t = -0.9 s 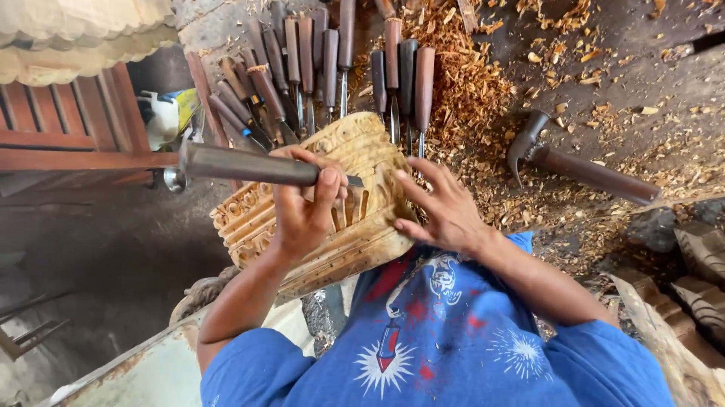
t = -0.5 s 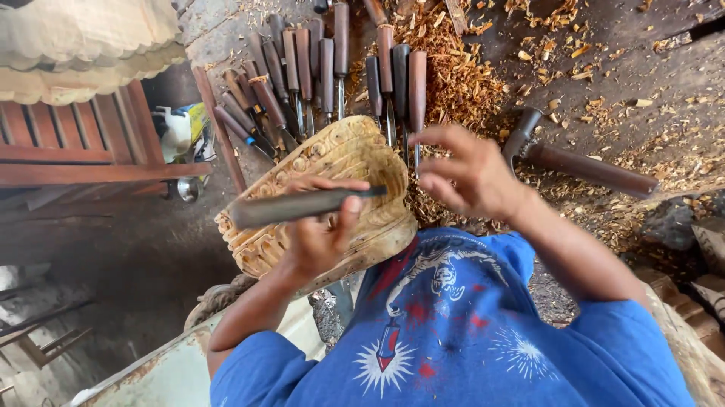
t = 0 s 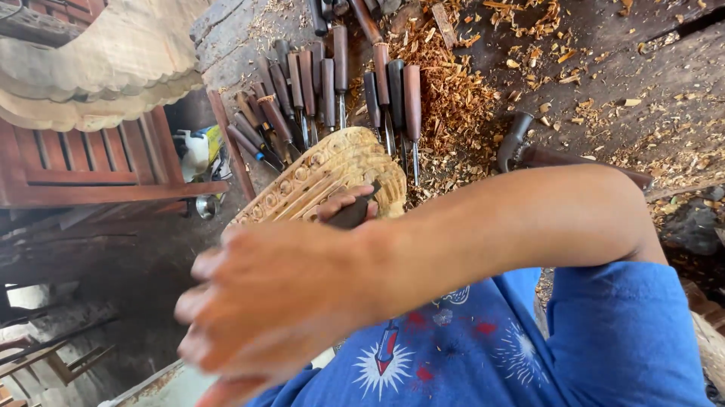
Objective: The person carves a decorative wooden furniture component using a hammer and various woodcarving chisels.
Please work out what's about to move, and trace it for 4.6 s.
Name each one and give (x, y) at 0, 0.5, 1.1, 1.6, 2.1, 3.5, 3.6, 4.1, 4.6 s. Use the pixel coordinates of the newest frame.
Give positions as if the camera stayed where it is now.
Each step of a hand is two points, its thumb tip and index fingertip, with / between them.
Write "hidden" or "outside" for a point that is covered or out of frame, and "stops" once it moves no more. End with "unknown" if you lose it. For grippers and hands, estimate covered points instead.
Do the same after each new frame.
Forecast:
large chisel with long dark brown handle: (350, 213) hidden hidden hidden (355, 226) (257, 169) (216, 153) (375, 61) (359, 64)
narrow chisel with reddish-brown handle: (412, 113) (412, 113) (412, 113) (412, 113) (412, 113) (412, 113) (412, 113) (420, 101) (424, 94)
left hand: (366, 206)/(345, 199) (368, 200)/(350, 190) (365, 199)/(347, 189) (362, 203)/(346, 194) (364, 207)/(350, 200) (309, 166)/(289, 154) (277, 144)/(259, 134) (380, 88)/(363, 80) (330, 109)/(327, 111)
right hand: outside/(241, 330) (209, 374)/(249, 276) (230, 335)/(197, 261) (254, 224)/(251, 228) (238, 393)/(299, 341) (435, 152)/(430, 146) (445, 131)/(440, 124) (427, 124)/(438, 79) (442, 123)/(455, 116)

